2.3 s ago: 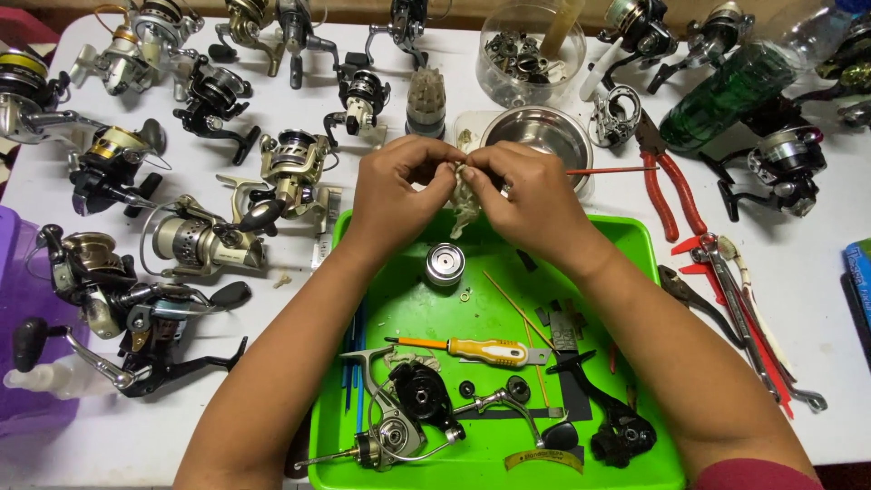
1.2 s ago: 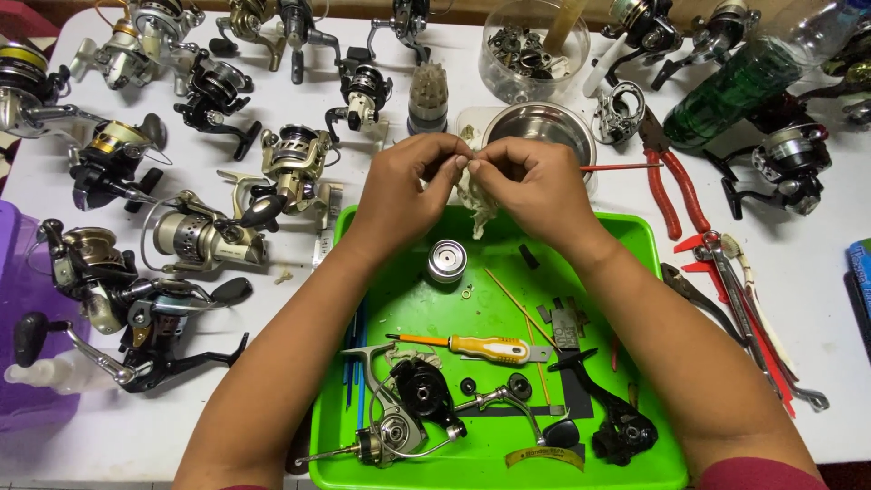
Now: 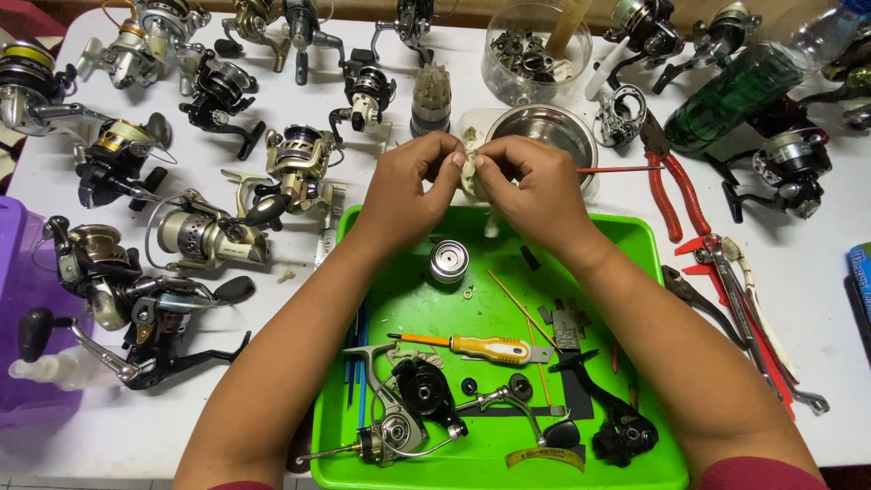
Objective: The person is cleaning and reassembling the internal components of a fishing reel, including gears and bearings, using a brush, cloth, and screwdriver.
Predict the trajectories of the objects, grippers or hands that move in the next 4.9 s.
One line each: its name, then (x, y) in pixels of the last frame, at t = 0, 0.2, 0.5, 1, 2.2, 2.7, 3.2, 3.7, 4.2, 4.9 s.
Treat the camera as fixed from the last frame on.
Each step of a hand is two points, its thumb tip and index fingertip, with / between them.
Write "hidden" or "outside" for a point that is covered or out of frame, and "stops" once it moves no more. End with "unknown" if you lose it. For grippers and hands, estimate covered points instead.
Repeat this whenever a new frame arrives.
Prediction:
left hand: (457, 154)/(465, 163) (451, 152)/(468, 163) (445, 150)/(463, 159) (457, 151)/(464, 149) (465, 156)/(467, 145) (466, 162)/(465, 156) (462, 164)/(462, 160) (457, 162)/(456, 159) (458, 162)/(457, 157) (463, 159)/(473, 143)
right hand: (481, 151)/(468, 157) (480, 151)/(468, 157) (468, 167)/(464, 164) (477, 155)/(468, 158) (481, 155)/(468, 157) (480, 160)/(472, 155) (475, 174)/(470, 163) (481, 159)/(473, 158) (477, 162)/(468, 152) (479, 155)/(475, 156)

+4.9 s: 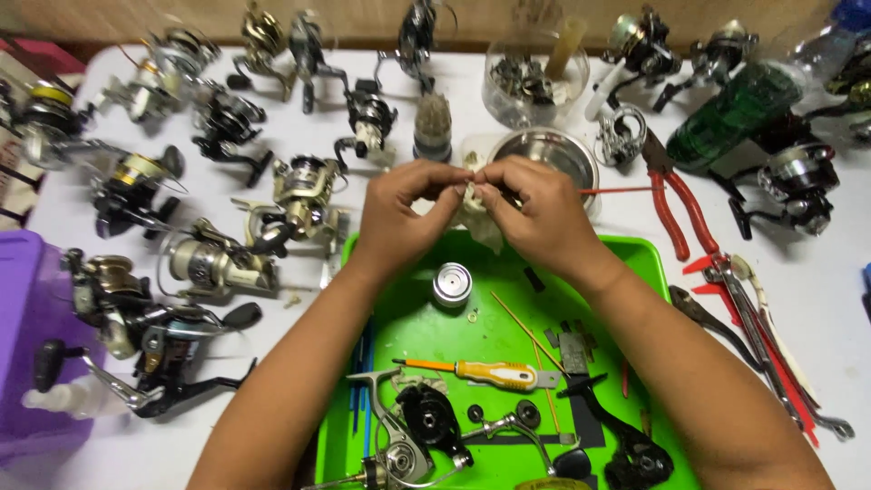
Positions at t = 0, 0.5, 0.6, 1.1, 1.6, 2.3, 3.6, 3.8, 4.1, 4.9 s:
crumpled off-white cloth: (478, 215) (478, 207) (477, 210) (473, 212) (477, 220) (474, 222) (472, 218) (468, 227) (469, 230) (474, 196)
left hand: (462, 187)/(471, 172) (461, 183)/(475, 175) (464, 183)/(473, 173) (460, 182)/(473, 173) (461, 182)/(472, 172) (459, 180)/(463, 171) (456, 180)/(460, 171) (460, 183)/(460, 172) (455, 181)/(458, 173) (431, 159)/(431, 153)
right hand: (477, 182)/(474, 184) (480, 182)/(471, 182) (480, 180)/(472, 180) (473, 183)/(464, 183) (477, 183)/(474, 184) (476, 194)/(472, 184) (465, 190)/(463, 169) (464, 188)/(460, 176) (466, 187)/(461, 177) (486, 176)/(483, 152)

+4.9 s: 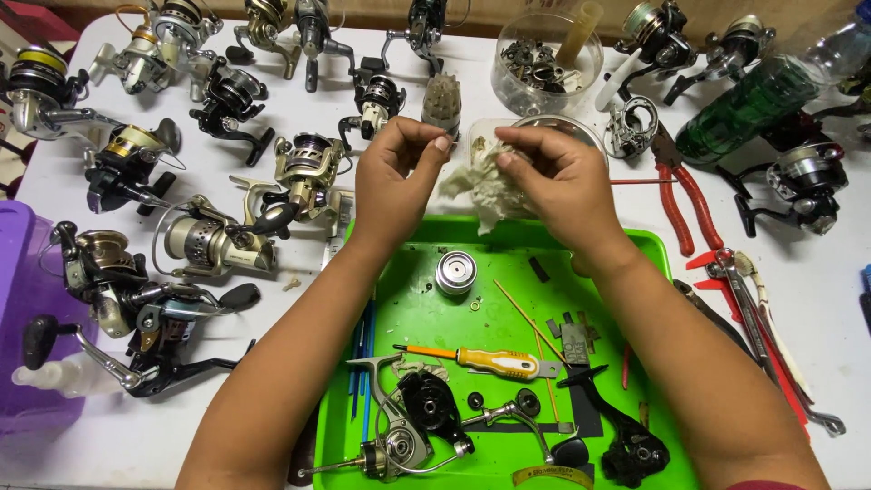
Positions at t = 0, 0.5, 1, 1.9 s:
crumpled off-white cloth: (486, 182) (482, 182) (496, 166) (483, 154)
right hand: (499, 161)/(497, 136) (494, 161)/(490, 132) (511, 142)/(512, 114) (481, 170)/(483, 132)

